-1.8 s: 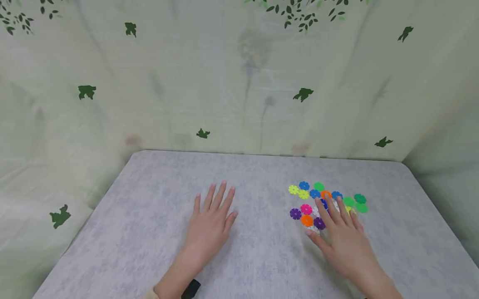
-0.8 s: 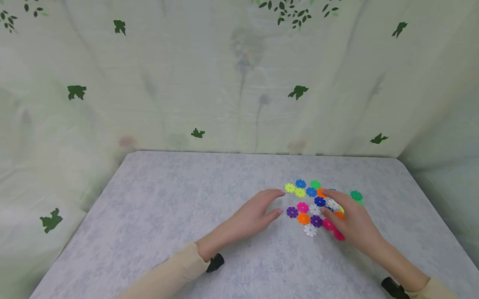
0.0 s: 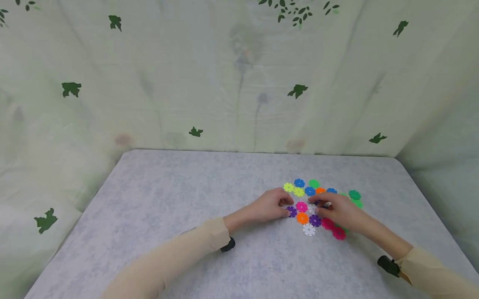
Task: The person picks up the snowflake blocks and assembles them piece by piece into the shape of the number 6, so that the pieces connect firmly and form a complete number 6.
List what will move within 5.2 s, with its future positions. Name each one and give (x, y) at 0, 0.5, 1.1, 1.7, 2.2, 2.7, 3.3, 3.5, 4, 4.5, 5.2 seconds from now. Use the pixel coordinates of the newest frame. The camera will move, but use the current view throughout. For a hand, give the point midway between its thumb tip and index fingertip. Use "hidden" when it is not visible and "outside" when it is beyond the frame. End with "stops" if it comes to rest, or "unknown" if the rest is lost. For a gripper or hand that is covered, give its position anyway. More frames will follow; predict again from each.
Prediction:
purple snowflake block: (291, 212) (291, 212) (289, 210) (283, 208) (276, 208) (263, 205) (256, 218) (259, 221) (261, 224) (263, 227) (263, 228)
white snowflake block: (312, 209) (312, 209) (313, 210) (316, 211) (309, 209) (301, 210) (290, 216) (285, 218) (278, 219) (275, 221) (272, 225)
left hand: (284, 208) (285, 211) (282, 209) (277, 206) (268, 207) (257, 203) (251, 213) (254, 215) (254, 218) (256, 222) (257, 223)
right hand: (305, 207) (302, 208) (304, 209) (305, 212) (300, 208) (292, 206) (282, 210) (278, 214) (272, 220) (270, 222) (266, 226)

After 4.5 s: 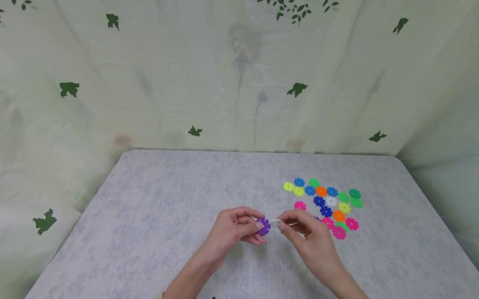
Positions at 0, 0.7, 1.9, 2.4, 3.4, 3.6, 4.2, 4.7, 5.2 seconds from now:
purple snowflake block: (263, 227) (262, 228) (254, 221) (253, 221) (251, 220) (252, 220) (255, 221) (258, 225) (259, 226)
white snowflake block: (275, 221) (271, 225) (263, 217) (263, 217) (261, 217) (262, 217) (264, 218) (267, 221) (270, 223)
purple snowflake block: (317, 219) (317, 219) (317, 219) (315, 221) (319, 222) (319, 218) (311, 215) (296, 217) (286, 223)
left hand: (256, 221) (257, 222) (249, 215) (248, 215) (246, 213) (247, 214) (250, 215) (253, 218) (256, 220)
right hand: (270, 222) (266, 226) (304, 215) (305, 220) (308, 223) (309, 218) (301, 213) (289, 214) (280, 220)

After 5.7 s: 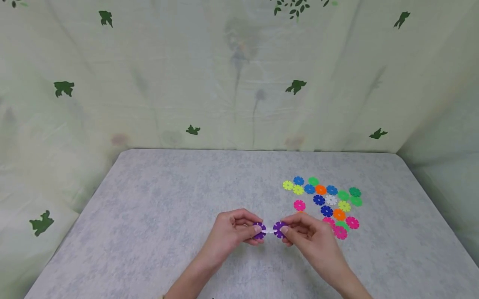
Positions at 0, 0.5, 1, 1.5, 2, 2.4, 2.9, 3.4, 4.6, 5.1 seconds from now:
purple snowflake block: (258, 231) (259, 232) (261, 241) (257, 248) (254, 245) (251, 244) (249, 243) (248, 244) (251, 245) (253, 245)
white snowflake block: (269, 230) (269, 232) (270, 233) (265, 239) (260, 235) (257, 233) stops
purple snowflake block: (280, 230) (279, 231) (277, 226) (272, 229) (265, 225) (262, 223) (261, 222) stops
pink snowflake block: (299, 205) (299, 205) (299, 205) (299, 205) (299, 205) (299, 205) (299, 205) (299, 206) (307, 207) (300, 215)
right hand: (275, 226) (272, 227) (269, 222) (266, 228) (277, 221) (292, 210) (295, 202) (293, 206) (302, 204) (293, 210)

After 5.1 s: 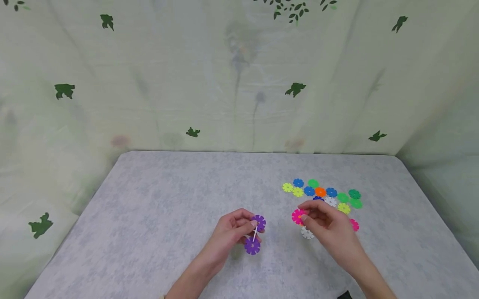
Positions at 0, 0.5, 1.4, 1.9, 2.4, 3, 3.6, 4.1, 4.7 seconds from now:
purple snowflake block: (252, 247) (255, 247) (256, 254) (253, 255) (258, 261) (256, 258) stops
white snowflake block: (255, 234) (258, 235) (261, 241) (258, 243) (259, 248) (258, 244) (257, 244) stops
purple snowflake block: (259, 223) (262, 224) (266, 231) (264, 233) (262, 236) (259, 233) stops
pink snowflake block: (299, 217) (287, 220) (278, 226) (274, 230) (270, 228) (266, 225) stops
left hand: (250, 222) (254, 222) (257, 230) (257, 233) (260, 231) (256, 228) (256, 227) (255, 228) (253, 225)
right hand: (293, 212) (281, 217) (271, 227) (268, 230) (269, 227) (295, 224) (310, 226) (298, 232) (298, 234)

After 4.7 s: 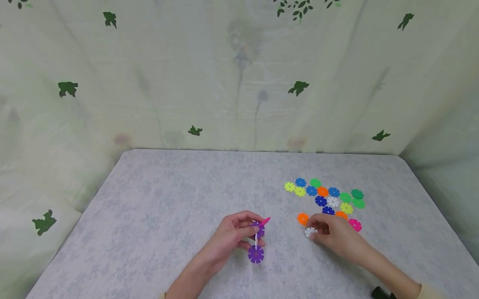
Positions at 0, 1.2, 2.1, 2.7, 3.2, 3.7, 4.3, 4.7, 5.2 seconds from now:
purple snowflake block: (256, 254) (255, 254) (251, 261) (251, 262) (255, 254) (255, 262) (258, 273) (253, 258) (256, 253)
white snowflake block: (257, 241) (256, 242) (255, 249) (254, 249) (258, 241) (258, 249) (257, 260) (250, 246) (250, 242)
purple snowflake block: (258, 230) (258, 230) (260, 239) (259, 239) (262, 233) (260, 238) (257, 248) (247, 235) (245, 232)
pink snowflake block: (265, 222) (266, 222) (267, 233) (267, 234) (271, 226) (270, 231) (265, 238) (253, 223) (248, 221)
white snowflake block: (311, 233) (288, 221) (279, 228) (277, 230) (281, 222) (277, 225) (272, 230) (258, 215) (252, 212)
left hand: (255, 224) (255, 222) (259, 234) (258, 234) (256, 225) (258, 223) (262, 228) (249, 215) (243, 215)
right hand: (300, 233) (281, 216) (272, 224) (270, 225) (272, 219) (268, 220) (264, 228) (271, 221) (299, 223)

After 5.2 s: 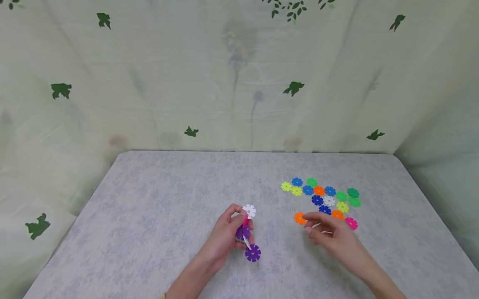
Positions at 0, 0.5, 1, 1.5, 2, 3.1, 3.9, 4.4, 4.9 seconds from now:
purple snowflake block: (253, 253) (255, 250) (259, 250) (259, 251) (260, 252) (264, 264) (260, 275) (257, 279) (262, 274)
white snowflake block: (247, 243) (248, 241) (251, 241) (252, 242) (253, 244) (258, 252) (255, 261) (252, 265) (256, 262)
purple snowflake block: (242, 233) (242, 232) (245, 232) (246, 233) (247, 234) (252, 241) (252, 248) stops
pink snowflake block: (245, 221) (245, 220) (247, 220) (247, 221) (248, 222) (256, 230) (258, 236) stops
white snowflake block: (249, 212) (247, 210) (249, 210) (249, 211) (250, 212) (260, 219) (265, 226) (263, 231) (261, 227)
pink snowflake block: (339, 234) (339, 234) (338, 233) (334, 227) (340, 230) (291, 216) (277, 222) (271, 228) (269, 222)
left hand: (239, 215) (239, 214) (240, 213) (241, 213) (242, 214) (252, 221) (258, 228) (258, 232) (255, 228)
right hand: (296, 222) (323, 233) (330, 235) (326, 229) (333, 229) (286, 212) (272, 221) stops

